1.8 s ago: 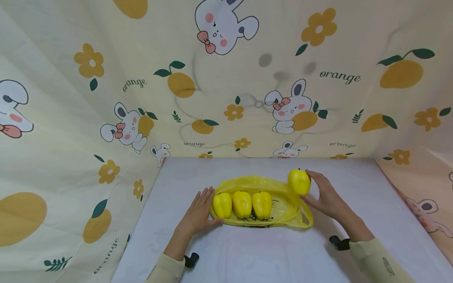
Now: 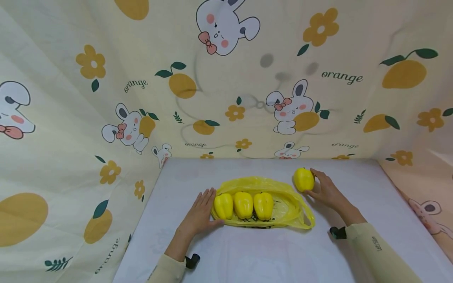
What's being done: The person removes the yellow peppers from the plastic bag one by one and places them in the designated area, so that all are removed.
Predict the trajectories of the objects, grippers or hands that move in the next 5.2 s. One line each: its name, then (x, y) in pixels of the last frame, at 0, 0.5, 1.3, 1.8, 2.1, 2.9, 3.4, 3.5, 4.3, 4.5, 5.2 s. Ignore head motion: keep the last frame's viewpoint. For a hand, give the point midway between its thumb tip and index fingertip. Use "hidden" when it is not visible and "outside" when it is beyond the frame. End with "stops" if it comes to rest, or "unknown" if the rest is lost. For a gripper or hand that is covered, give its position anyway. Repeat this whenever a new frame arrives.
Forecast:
right hand: (311, 181) (312, 180) (303, 181) (294, 187) (288, 192) (276, 202) (272, 205) stops

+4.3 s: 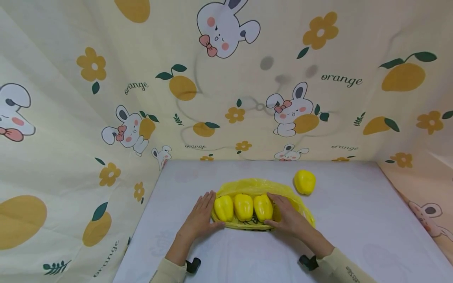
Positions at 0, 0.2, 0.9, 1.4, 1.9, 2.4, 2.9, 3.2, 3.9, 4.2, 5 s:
yellow bell pepper: (263, 208) (263, 208) (265, 208) (269, 207) (273, 205) (283, 200) (293, 195) (299, 192) (313, 186) (317, 184) (324, 183)

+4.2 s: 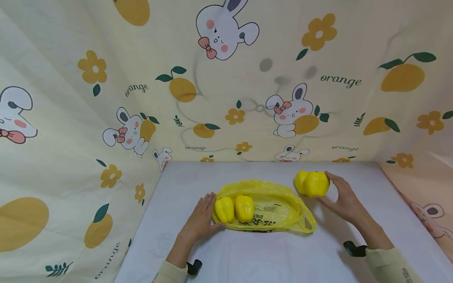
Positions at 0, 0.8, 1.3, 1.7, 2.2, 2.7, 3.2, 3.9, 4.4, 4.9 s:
yellow bell pepper: (317, 185) (324, 183) stops
right hand: (325, 185) (332, 184) (336, 182) (338, 183) (334, 185) (332, 184) (333, 184) (333, 183) (324, 182) (310, 185)

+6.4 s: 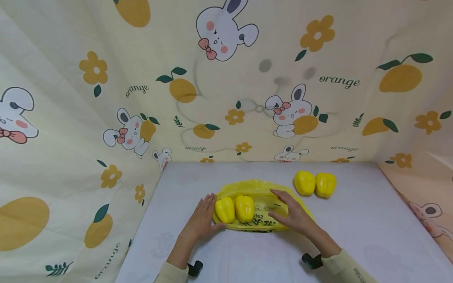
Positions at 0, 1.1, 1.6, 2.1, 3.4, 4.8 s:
yellow bell pepper: (244, 208) (244, 208) (244, 208) (245, 209) (249, 211) (263, 204)
right hand: (274, 202) (257, 208) (253, 208) (252, 208) (255, 212) (270, 206)

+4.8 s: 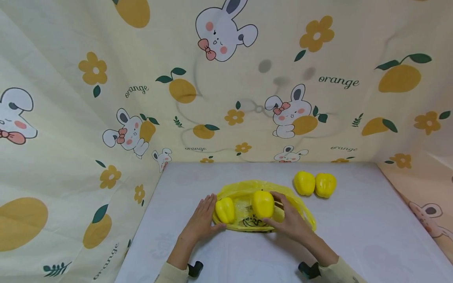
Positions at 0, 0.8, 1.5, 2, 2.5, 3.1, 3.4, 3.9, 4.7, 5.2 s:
yellow bell pepper: (263, 204) (282, 197) (301, 193) (313, 189) (324, 185) (335, 182) (341, 182) (348, 181) (349, 187) (347, 187)
right hand: (270, 206) (290, 199) (308, 195) (320, 192) (331, 187) (343, 184) (349, 183) (356, 183) (356, 187) (354, 188)

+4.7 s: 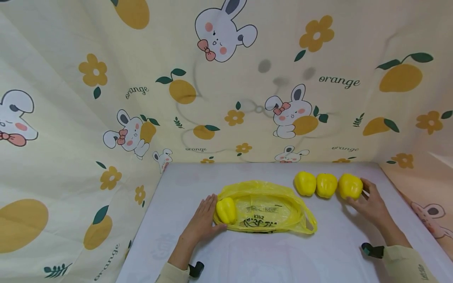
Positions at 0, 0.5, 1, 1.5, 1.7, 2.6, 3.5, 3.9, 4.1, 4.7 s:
right hand: (357, 187) (356, 188) (356, 188) (356, 188) (356, 188) (349, 183) (313, 183) (300, 187) (293, 189) (275, 197)

